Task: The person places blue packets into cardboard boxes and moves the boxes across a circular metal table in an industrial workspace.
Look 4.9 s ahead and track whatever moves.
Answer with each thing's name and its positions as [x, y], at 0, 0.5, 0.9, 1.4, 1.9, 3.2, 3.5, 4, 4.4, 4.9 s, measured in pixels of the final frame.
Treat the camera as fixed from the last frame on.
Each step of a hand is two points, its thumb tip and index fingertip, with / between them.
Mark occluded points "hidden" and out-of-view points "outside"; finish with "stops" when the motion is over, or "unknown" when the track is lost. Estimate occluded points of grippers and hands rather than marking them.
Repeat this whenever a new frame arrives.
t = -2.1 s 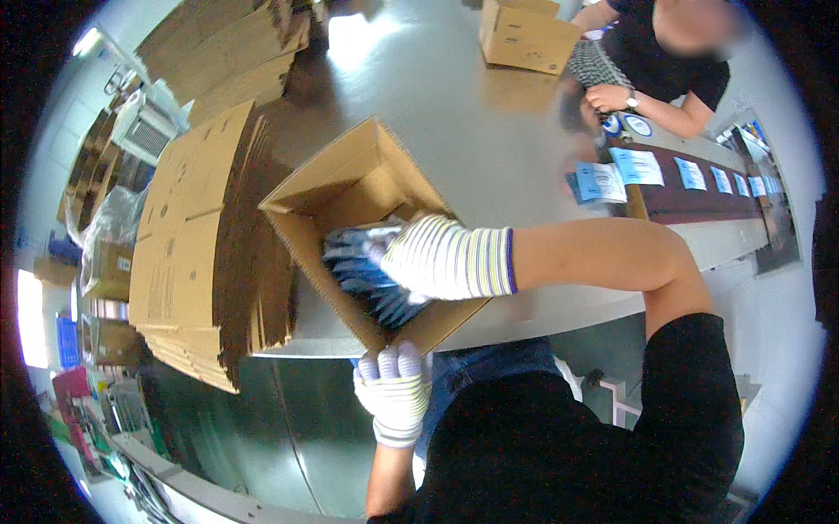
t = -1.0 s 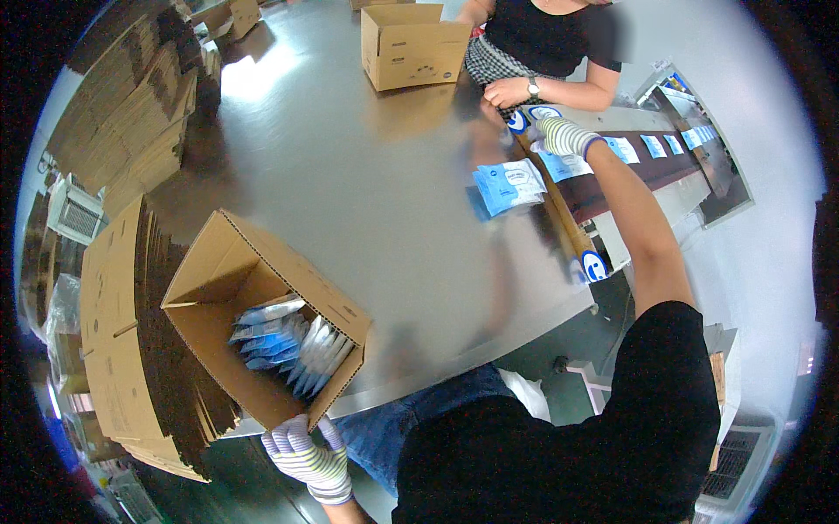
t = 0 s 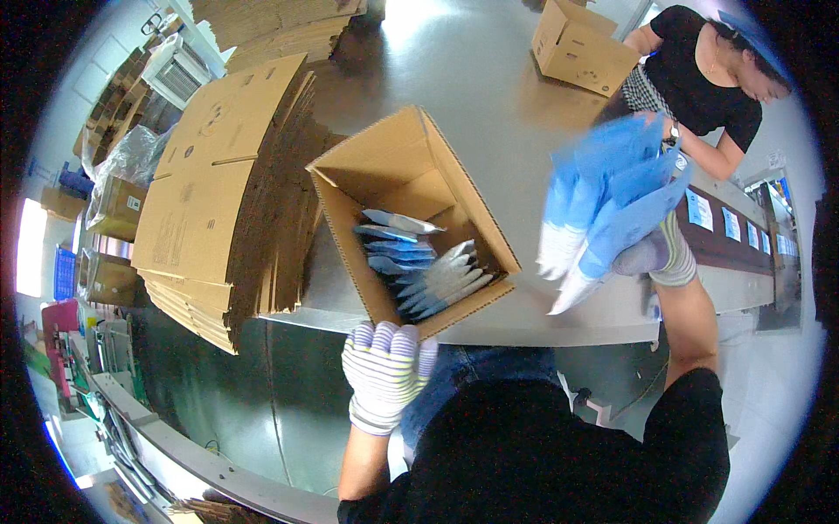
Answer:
brown cardboard box: [412, 223] [451, 232] [452, 233] [447, 230] [459, 228] outside stops
brown cardboard box: [210, 168] [210, 168] [210, 168] [210, 168] [210, 168] [210, 168] [216, 166] [455, 253] [426, 252] [451, 256]
bunch of blue and white packets: [610, 203] [410, 225] [417, 206] [417, 206] [417, 206] hidden hidden hidden hidden hidden
left hand: [431, 338]/[415, 331] [463, 351]/[450, 348] [467, 349]/[454, 348] [465, 345]/[451, 347] [462, 346]/[448, 338] [268, 280]/[245, 259] [259, 279]/[236, 257] [307, 495]/[282, 427] [307, 336]/[291, 290] [369, 291]/[368, 276]
right hand: [551, 263]/[533, 182] [434, 219]/[406, 192] [429, 260]/[432, 250] [414, 264]/[415, 257] [439, 284]/[423, 248] [456, 248]/[447, 216] [457, 258]/[449, 224] [598, 136]/[677, 58] [584, 228]/[566, 221] [562, 307]/[501, 267]

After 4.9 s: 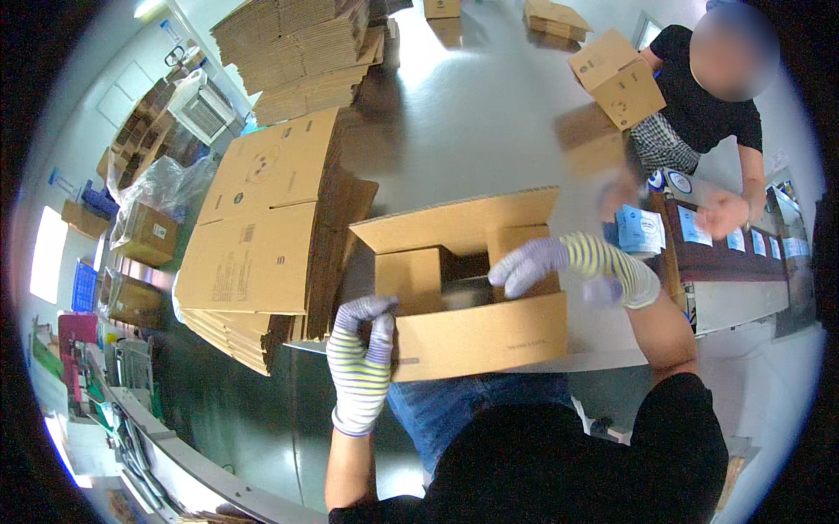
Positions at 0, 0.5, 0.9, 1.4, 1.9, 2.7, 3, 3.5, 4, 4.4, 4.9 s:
brown cardboard box: [465, 288] [421, 292] [497, 229] [463, 277] [478, 262] [473, 258] [473, 258] [467, 259] [477, 256] [479, 253] [470, 255]
left hand: [394, 318]/[394, 305] [446, 300]/[436, 279] [447, 335]/[432, 303] [379, 349]/[344, 321] [476, 374]/[452, 359] [471, 357]/[454, 354] [471, 357]/[454, 355] [459, 355]/[449, 353] [463, 350]/[453, 351] [464, 351]/[451, 351] [453, 352]/[442, 354]
right hand: [555, 325]/[505, 294] [553, 282]/[562, 216] [573, 235]/[604, 172] [469, 339]/[494, 306] [519, 247]/[504, 238] [518, 239]/[499, 229] [520, 238]/[497, 228] [514, 238]/[490, 225] [511, 240]/[489, 226] [511, 239]/[489, 227] [503, 238]/[482, 230]

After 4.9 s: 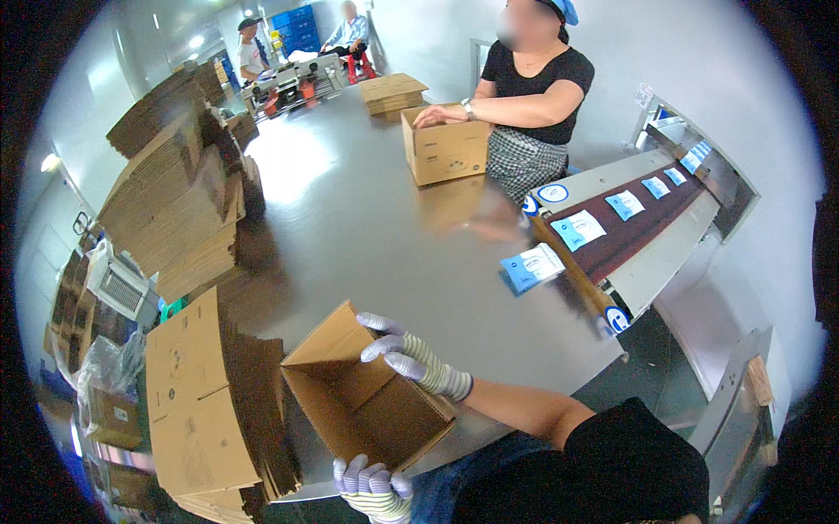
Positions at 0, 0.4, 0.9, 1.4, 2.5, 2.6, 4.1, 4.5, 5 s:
bunch of blue and white packets: [531, 267] [531, 267] [531, 267] [538, 263] [499, 304] [489, 317] [410, 422] stops
bunch of blue and white packets: hidden hidden hidden hidden hidden hidden [536, 264] [535, 263] [510, 338]
left hand: [394, 469]/[387, 474] [381, 473]/[371, 481] [373, 481]/[367, 486] [368, 484]/[361, 483] [424, 478]/[426, 474] [425, 477]/[427, 474] [431, 472]/[417, 474] [430, 477]/[423, 476] [443, 467]/[427, 475]
right hand: [390, 362]/[370, 361] [375, 371]/[358, 364] [469, 334]/[464, 304] [548, 249]/[531, 233] [507, 290]/[472, 297] [493, 302]/[459, 308] [545, 231]/[544, 218] [547, 256]/[527, 240] [524, 350]/[524, 318]

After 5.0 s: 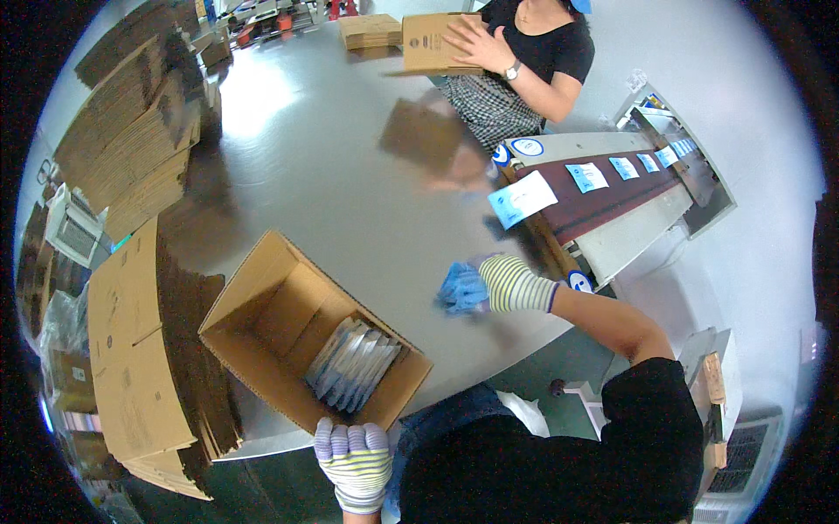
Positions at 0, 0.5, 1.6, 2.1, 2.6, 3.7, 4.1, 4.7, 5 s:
brown cardboard box: [312, 335] [320, 343] [313, 329] [322, 324] [318, 329] [301, 340] [291, 348] [318, 353] [320, 338]
bunch of blue and white packets: [465, 288] [303, 335] [310, 343] stops
bunch of blue and white packets: [522, 199] [522, 199] [522, 199] [522, 199] [516, 214] [273, 378] [273, 326] [302, 322] [302, 322]
left hand: [389, 425]/[372, 433] [413, 424]/[401, 433] [373, 422]/[358, 431] [372, 429]/[358, 434] [380, 427]/[363, 436] [394, 418]/[381, 424] [389, 409]/[379, 418] [391, 433]/[374, 433] [377, 430]/[370, 424]
right hand: [480, 303]/[482, 269] [322, 344]/[287, 311] [588, 168]/[591, 160] [559, 178]/[549, 167] [510, 222]/[502, 210] [336, 349]/[281, 309] [278, 319]/[270, 312] [349, 381]/[324, 352] [392, 427]/[378, 406]

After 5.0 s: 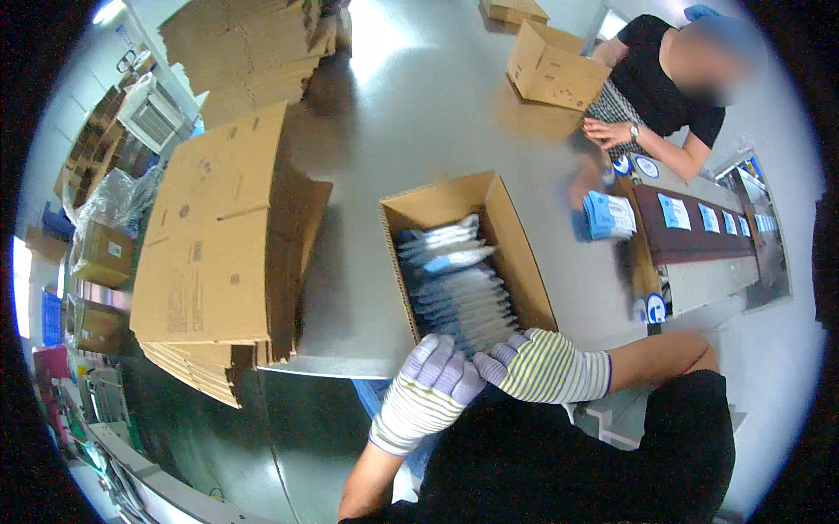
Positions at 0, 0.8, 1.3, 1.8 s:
brown cardboard box: [467, 269] outside stops
flattened cardboard box: [207, 225] [205, 224] [499, 273] [465, 288]
left hand: [467, 380]/[470, 371] [266, 335]/[238, 300] [437, 452]/[413, 419] [329, 387]/[319, 381]
right hand: [486, 380]/[481, 355] [426, 286]/[424, 251] [623, 143]/[596, 114] [579, 200]/[575, 174]

